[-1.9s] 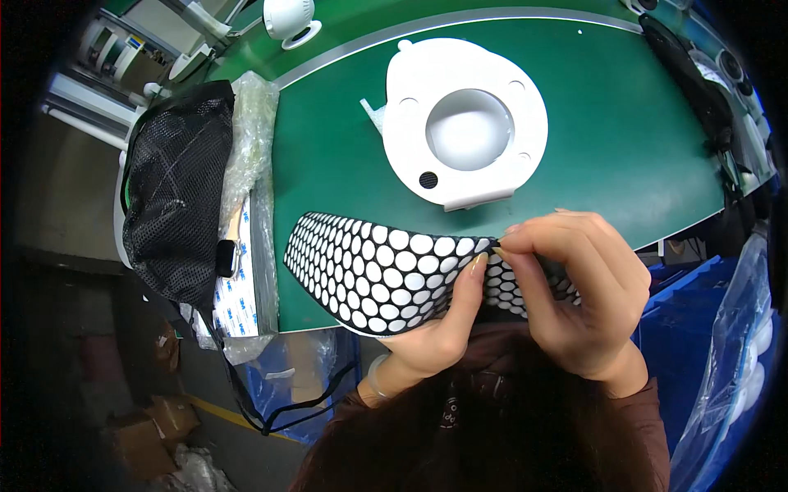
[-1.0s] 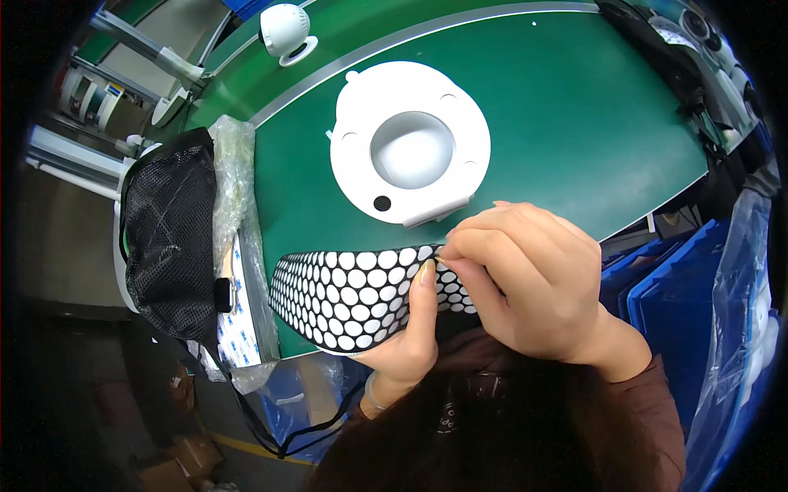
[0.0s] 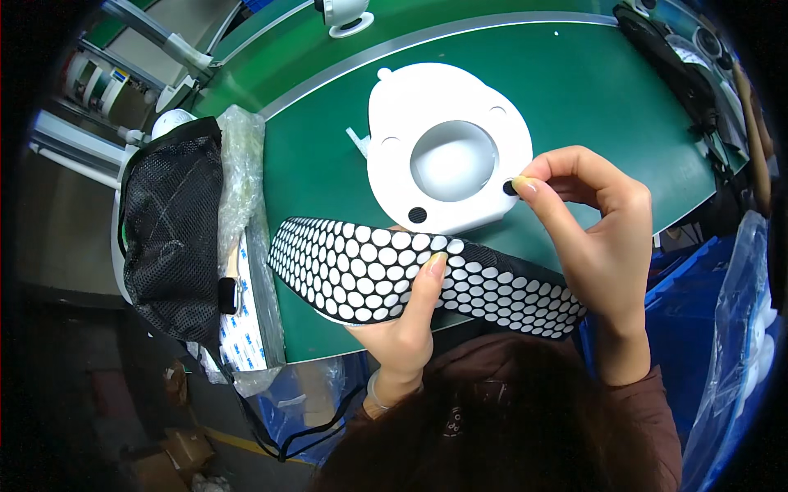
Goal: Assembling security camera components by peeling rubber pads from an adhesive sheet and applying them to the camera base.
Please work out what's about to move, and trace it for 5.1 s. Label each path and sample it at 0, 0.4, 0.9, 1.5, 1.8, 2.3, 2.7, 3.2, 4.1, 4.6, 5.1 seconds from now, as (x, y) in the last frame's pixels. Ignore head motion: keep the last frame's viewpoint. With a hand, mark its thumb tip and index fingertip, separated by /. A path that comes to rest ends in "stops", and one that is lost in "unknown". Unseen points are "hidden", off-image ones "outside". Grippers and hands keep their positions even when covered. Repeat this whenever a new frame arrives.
black sheet of white adhesive dots: (400, 273) (396, 277) (399, 277) (401, 274) (397, 274) (397, 272) (387, 310) (398, 319) (385, 288) (384, 269) (383, 267)
white security camera with ring base: (449, 150) (449, 150) (441, 153) (430, 152) (427, 152) (428, 150) stops
round black rubber pad: hidden hidden hidden hidden hidden hidden hidden hidden (535, 173) (494, 119) (498, 119)
left hand: (436, 256)/(392, 227) (428, 264)/(385, 226) (428, 260)/(375, 231) (430, 258)/(378, 229) (429, 260)/(373, 228) (427, 257)/(370, 228) (422, 299)/(358, 257) (450, 304)/(365, 263) (421, 269)/(386, 243) (427, 256)/(387, 226) (428, 254)/(381, 225)
right hand: (527, 183)/(531, 179) (528, 175)/(539, 161) (509, 188)/(505, 190) (502, 203)/(498, 195) (492, 205)/(486, 192) (494, 199)/(486, 192) (500, 285)/(494, 263) (495, 268)/(502, 259) (551, 175)/(551, 164) (506, 108)/(513, 108) (508, 114)/(513, 106)

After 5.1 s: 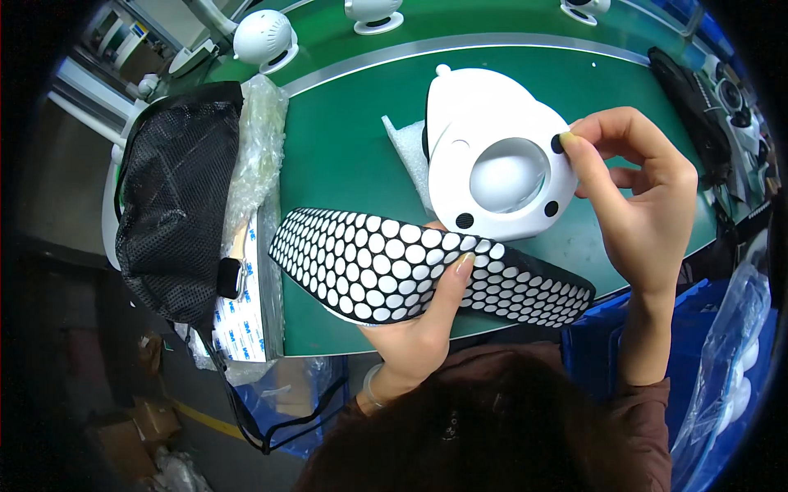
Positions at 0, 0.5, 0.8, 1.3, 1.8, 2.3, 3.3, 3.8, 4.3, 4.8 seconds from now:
black sheet of white adhesive dots: (416, 271) (414, 268) (408, 270) (397, 308) (418, 298) (418, 312) (402, 296) (395, 263) (390, 257) (331, 316)
white security camera with ring base: (500, 156) (500, 156) (500, 156) (500, 156) (500, 156) (500, 156) (500, 156) (500, 156) (499, 156) (451, 26)
left hand: (463, 263)/(421, 226) (459, 257)/(415, 222) (456, 258)/(413, 223) (426, 298)/(374, 250) (467, 302)/(405, 248) (471, 300)/(397, 250) (456, 275)/(380, 234) (454, 253)/(435, 213) (456, 249)/(423, 210) (391, 298)/(382, 273)
right hand: (570, 143)/(573, 135) (573, 146)/(577, 137) (560, 149)/(552, 145) (567, 277)/(565, 229) (525, 288)/(525, 266) (516, 283)/(526, 270) (522, 298)/(527, 295) (499, 147)/(508, 136) (492, 135)/(499, 97) outside

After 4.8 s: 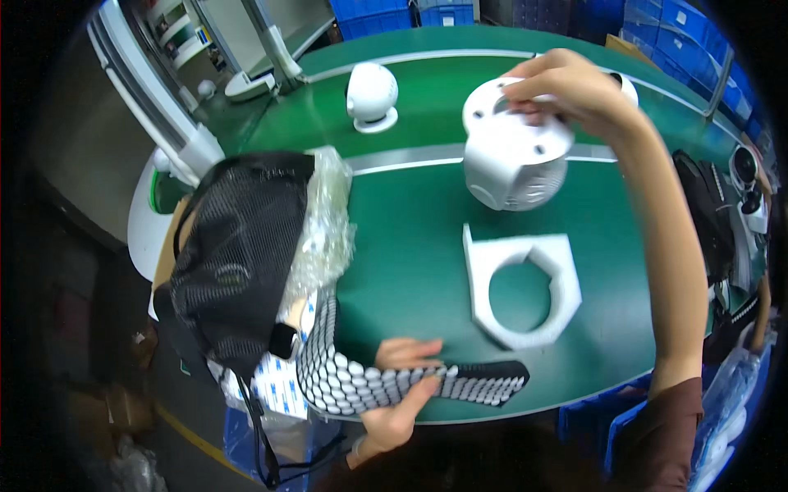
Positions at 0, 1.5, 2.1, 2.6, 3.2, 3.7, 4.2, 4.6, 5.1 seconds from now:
black sheet of white adhesive dots: (382, 387) (376, 377) (456, 320) (443, 347) (455, 375) (461, 373) (433, 354) (436, 343) (436, 340)
white security camera with ring base: (517, 144) (608, 151) stops
white security camera with ring base: (372, 96) (489, 135) (518, 262) (526, 275) stops
round black rubber pad: hidden hidden hidden hidden hidden (512, 353) (504, 328) (497, 306) (499, 307)
left hand: (435, 379)/(431, 360) (425, 374)/(422, 351) (484, 329)/(473, 304) (473, 354)/(457, 324) (501, 373)/(459, 329) (504, 369)/(457, 330) (471, 344)/(450, 310) (480, 341)/(468, 312) (481, 341)/(470, 313)
right hand: (499, 92)/(498, 96) (510, 99)/(484, 104) (521, 227)/(511, 222) (518, 364)/(518, 346) (534, 357)/(540, 354) (534, 358)/(543, 355) (543, 341)/(546, 337) (519, 306)/(521, 304) (515, 307)/(520, 307)

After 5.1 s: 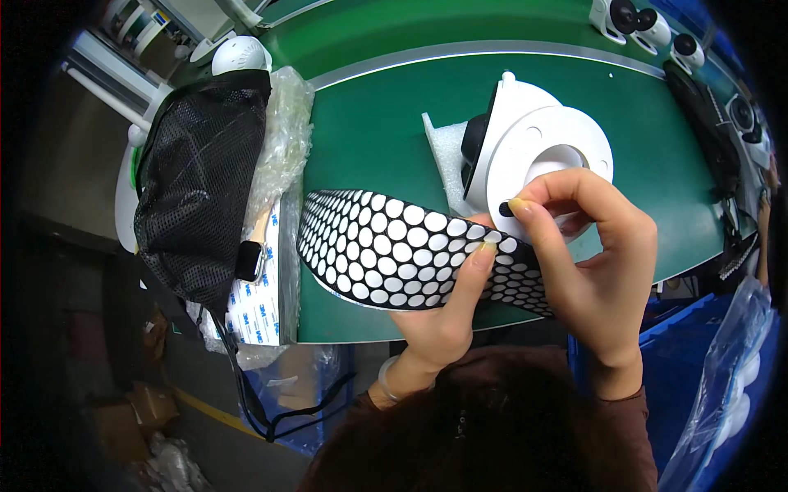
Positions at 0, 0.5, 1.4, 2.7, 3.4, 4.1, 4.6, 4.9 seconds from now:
black sheet of white adhesive dots: (425, 257) (413, 298) (493, 297) (465, 318) (463, 328) (452, 300) (443, 280) (439, 280)
round black rubber pad: (506, 209) (468, 204) stops
left hand: (487, 254)/(468, 215) (424, 289)/(412, 250) (541, 305)/(500, 247) (522, 313)/(490, 262) (525, 317)/(492, 266) (499, 296)/(448, 250) (479, 266)/(433, 225) (481, 267)/(446, 224)
right hand: (529, 203)/(537, 202) (539, 295)/(544, 267) (604, 320)/(617, 310) (565, 290)/(578, 279) (559, 293)/(577, 278) (584, 301)/(594, 291) (584, 225)/(586, 217) (579, 223)/(582, 219)

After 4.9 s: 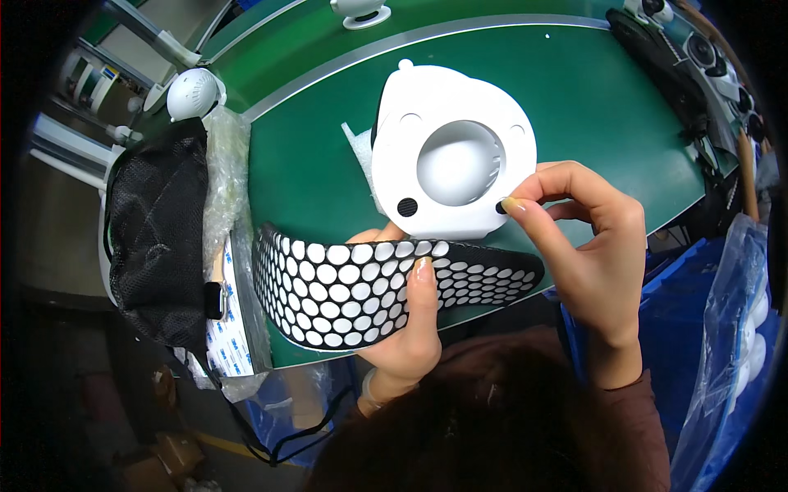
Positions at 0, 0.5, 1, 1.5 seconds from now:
black sheet of white adhesive dots: (382, 290) (376, 333) (403, 328) (403, 325)
left hand: (423, 269)/(379, 231) (407, 318)/(383, 274) (442, 308)/(374, 262) (459, 309)/(377, 263)
right hand: (521, 202)/(525, 197) (513, 297)/(518, 273) (510, 291)/(519, 279) (508, 283)/(520, 273)

